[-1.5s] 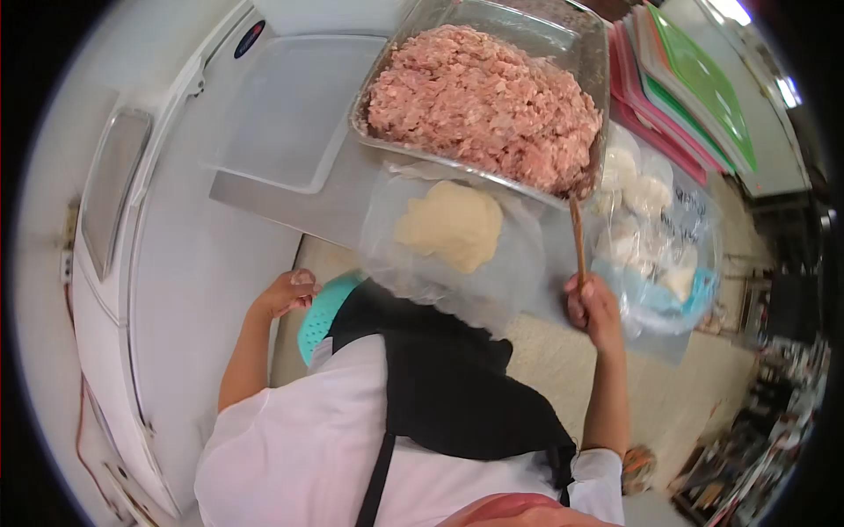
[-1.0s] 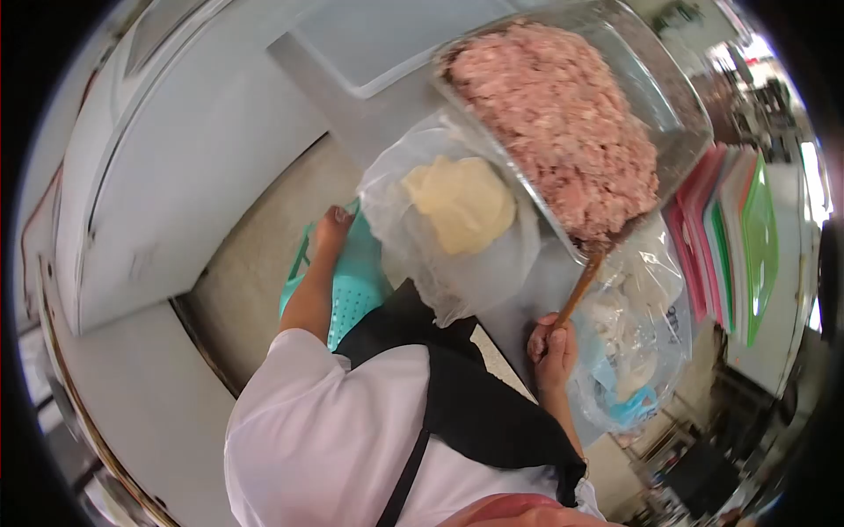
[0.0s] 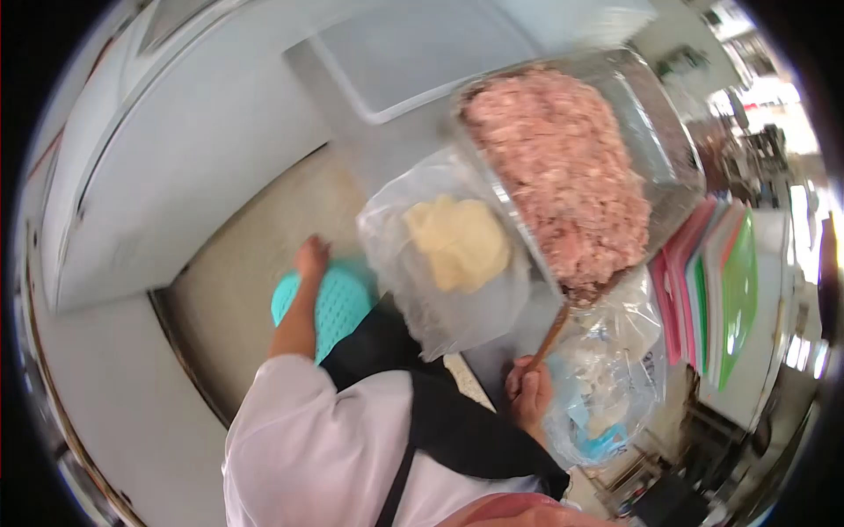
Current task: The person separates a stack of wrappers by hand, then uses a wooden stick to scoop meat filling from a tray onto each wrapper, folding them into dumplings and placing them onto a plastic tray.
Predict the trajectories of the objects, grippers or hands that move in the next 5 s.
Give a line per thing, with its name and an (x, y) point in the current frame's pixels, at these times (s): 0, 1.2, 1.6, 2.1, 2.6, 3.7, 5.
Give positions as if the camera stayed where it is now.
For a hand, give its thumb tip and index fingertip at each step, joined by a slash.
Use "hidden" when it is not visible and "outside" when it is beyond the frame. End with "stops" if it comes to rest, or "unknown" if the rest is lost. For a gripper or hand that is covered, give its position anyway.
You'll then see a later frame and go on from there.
wooden stick: (550, 337) (582, 322) (562, 312) (562, 380) (535, 422) (473, 456) (515, 249)
turquoise plastic stool: (324, 306) (311, 234) stops
meat-filled dumpling: (319, 244) (293, 234) (311, 178) (370, 156) (401, 140) (466, 336) (478, 78)
left hand: (328, 249)/(318, 240) (300, 240)/(301, 242) (323, 189)/(321, 188) (388, 191)/(393, 175) (419, 178)/(427, 157) (442, 373)/(469, 355) (512, 97)/(505, 90)
right hand: (532, 373)/(517, 362) (552, 356)/(539, 341) (541, 350)/(529, 333) (537, 414)/(529, 392) (500, 454)/(501, 432) (461, 491)/(486, 471) (539, 281)/(557, 276)

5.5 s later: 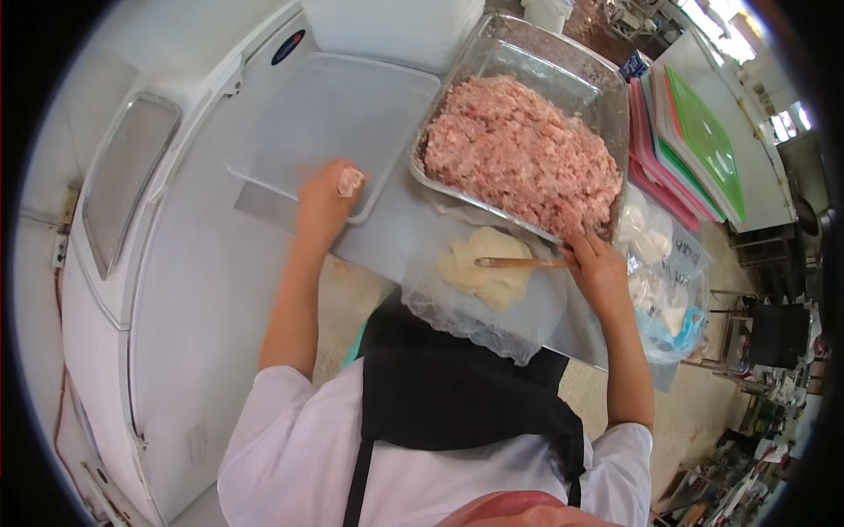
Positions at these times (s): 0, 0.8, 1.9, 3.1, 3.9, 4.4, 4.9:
wooden stick: (522, 263) (529, 267) (494, 168) (572, 195) (614, 172) (617, 194) (614, 190)
meat-filled dumpling: (350, 182) (358, 174) (392, 100) (529, 155) (534, 149) (402, 60) (422, 77)
left hand: (365, 174)/(352, 168) (371, 177)/(357, 169) (419, 111)/(417, 101) (544, 196)/(536, 165) (551, 189)/(556, 148) (411, 80)/(413, 59) (425, 88)/(419, 64)
right hand: (565, 251)/(572, 239) (564, 252)/(571, 243) (520, 181)/(540, 192) (628, 241)/(631, 220) (644, 231)/(644, 211) (607, 219)/(593, 216) (618, 215)/(599, 215)

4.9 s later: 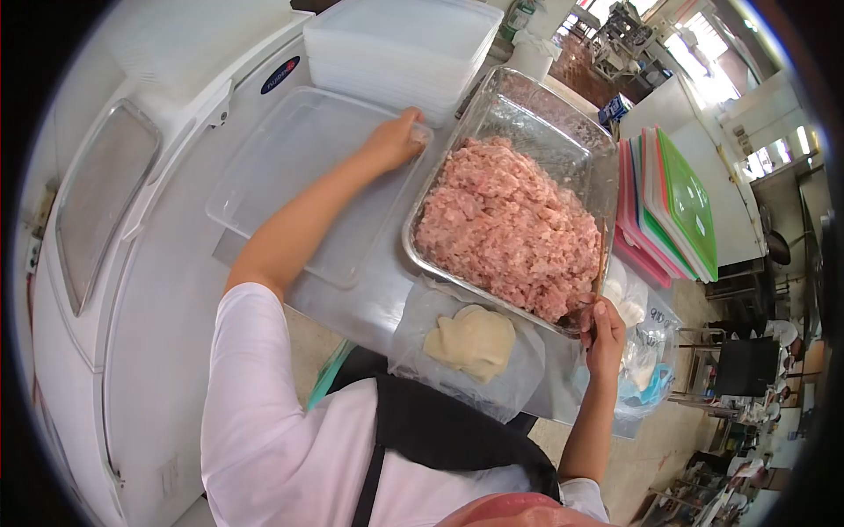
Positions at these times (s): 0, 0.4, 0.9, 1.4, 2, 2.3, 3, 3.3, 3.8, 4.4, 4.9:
wooden stick: (601, 274) (610, 261) (520, 302) (539, 312) (532, 290) (535, 287) (595, 233) (563, 257) (620, 256) (574, 275) (565, 285)
round dumpling wrapper: hidden hidden hidden (480, 342) (440, 299) (455, 274) (597, 244) (540, 208) (576, 216) (552, 241) (551, 264)
left hand: (421, 147)/(418, 118) (418, 155)/(414, 125) (465, 289)/(474, 264) (448, 346)/(456, 333) (432, 282)/(438, 278) (441, 245)/(455, 242) (560, 168)/(593, 186) (508, 143)/(546, 170) (575, 211)/(578, 174) (544, 266)/(542, 223) (542, 278)/(559, 247)
right hand: (602, 300)/(583, 296) (598, 301)/(582, 295) (557, 314)/(573, 318) (556, 323)/(565, 328) (543, 303)/(552, 306) (552, 298)/(546, 308) (590, 290)/(590, 268) (586, 306)/(592, 284) (624, 313)/(622, 288) (602, 322)/(609, 298) (595, 329)/(594, 307)

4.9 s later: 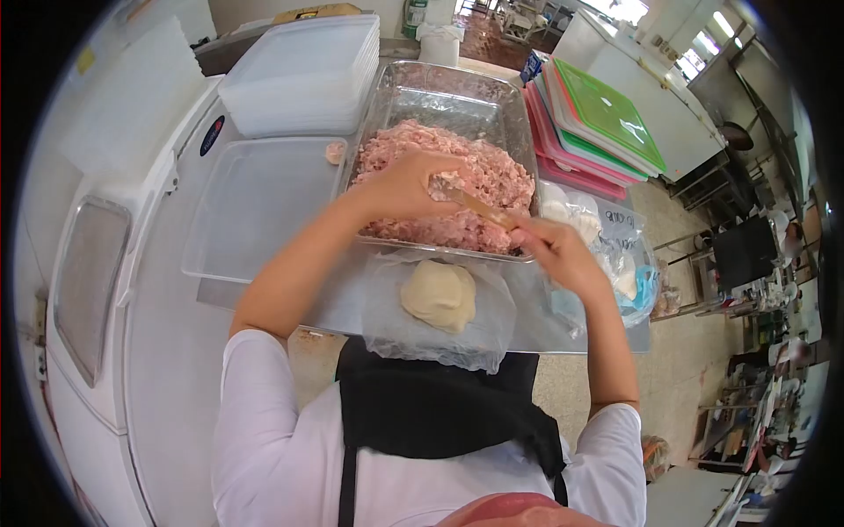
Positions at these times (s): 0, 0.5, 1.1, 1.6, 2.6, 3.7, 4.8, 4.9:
wooden stick: (480, 207) (475, 191) (505, 198) (484, 206) (471, 243) (477, 232) stops
round dumpling wrapper: (444, 186) (432, 173) (300, 146) (323, 151) stops
round dumpling wrapper: hidden hidden hidden hidden (438, 290) (434, 272) (456, 278) (455, 275)
round dumpling wrapper: hidden hidden hidden hidden hidden (442, 278) (468, 276) (466, 267)
left hand: (454, 207)/(461, 177) (449, 202)/(444, 167) (307, 157)/(300, 132) (322, 157)/(314, 123) (427, 291)/(423, 287) (433, 265)/(431, 268) (456, 271)/(455, 268) (456, 270)/(454, 267)
right hand: (526, 235)/(519, 217) (532, 224)/(526, 204) (537, 231)/(530, 218) (524, 231)/(520, 216) (481, 244)/(494, 243) (492, 239)/(486, 238) (474, 267)/(474, 273) (475, 264)/(476, 269)

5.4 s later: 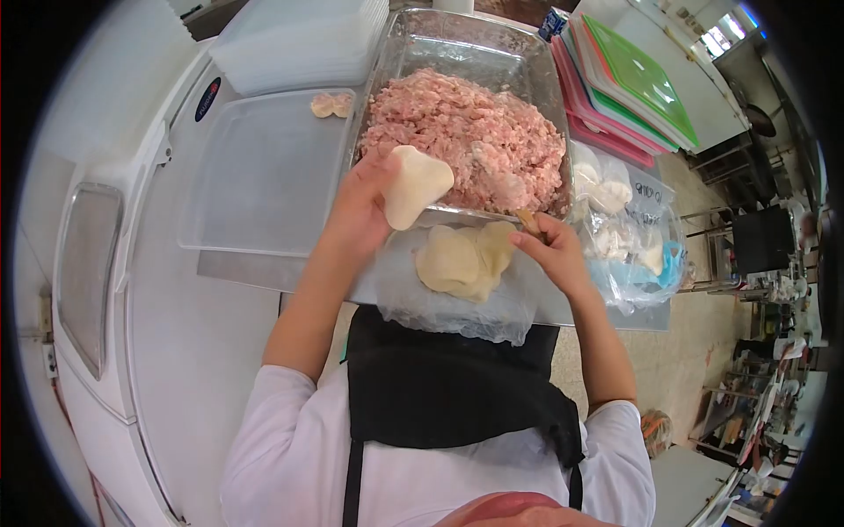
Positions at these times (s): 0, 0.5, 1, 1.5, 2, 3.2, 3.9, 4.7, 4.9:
wooden stick: (518, 211) (520, 136) (518, 134) (520, 146) (506, 149) (503, 157) (497, 156) (527, 149) (525, 142)
round dumpling wrapper: (415, 184) (486, 124) (444, 100) (462, 119) (462, 125) (460, 135) (438, 123) (305, 107) (309, 103)
left hand: (390, 153)/(413, 148) (441, 72)/(488, 85) (395, 48)/(456, 68) (491, 148)/(505, 87) (486, 149)/(479, 138) (479, 173)/(473, 119) (456, 151)/(446, 115) (306, 115)/(289, 76) (315, 113)/(294, 69)
right hand: (513, 234)/(520, 240) (540, 167)/(538, 149) (566, 176)/(558, 151) (576, 200)/(566, 179) (564, 193)/(561, 169) (563, 208)/(554, 186) (544, 197)/(538, 172) (546, 188)/(533, 184) (546, 189)/(534, 184)

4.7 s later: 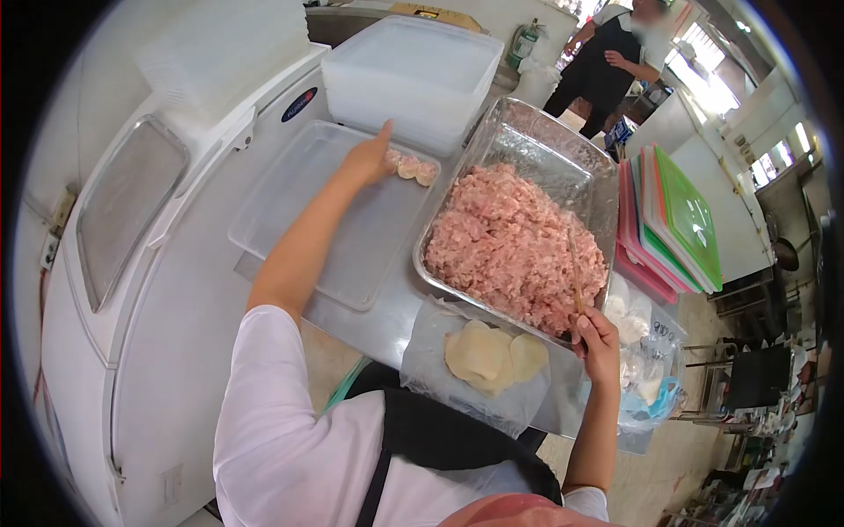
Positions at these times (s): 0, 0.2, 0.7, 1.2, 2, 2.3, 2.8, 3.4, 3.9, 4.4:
wooden stick: (576, 277) (577, 270) (577, 269) (557, 289) (539, 319) (532, 320) (540, 323) (566, 234) (568, 254) (580, 275)
round dumpling wrapper: hidden hidden hidden hidden (488, 364) (496, 366) (486, 327) (559, 228) (527, 211) (542, 255)
left hand: (390, 168)/(386, 122) (399, 169)/(395, 119) (395, 165)/(412, 126) (471, 342)/(492, 323) (476, 368)/(482, 356) (486, 371)/(490, 361) (483, 316)/(487, 314) (510, 168)/(564, 189) (495, 160)/(538, 184) (540, 281)/(575, 222)
right hand: (582, 316)/(571, 308) (581, 317)/(572, 309) (578, 317)/(570, 311) (597, 314)/(598, 305) (555, 326)/(564, 329) (544, 328)/(555, 329) (557, 325)/(556, 327) (581, 289)/(584, 269) (599, 313)/(604, 289) (608, 326)/(604, 307)

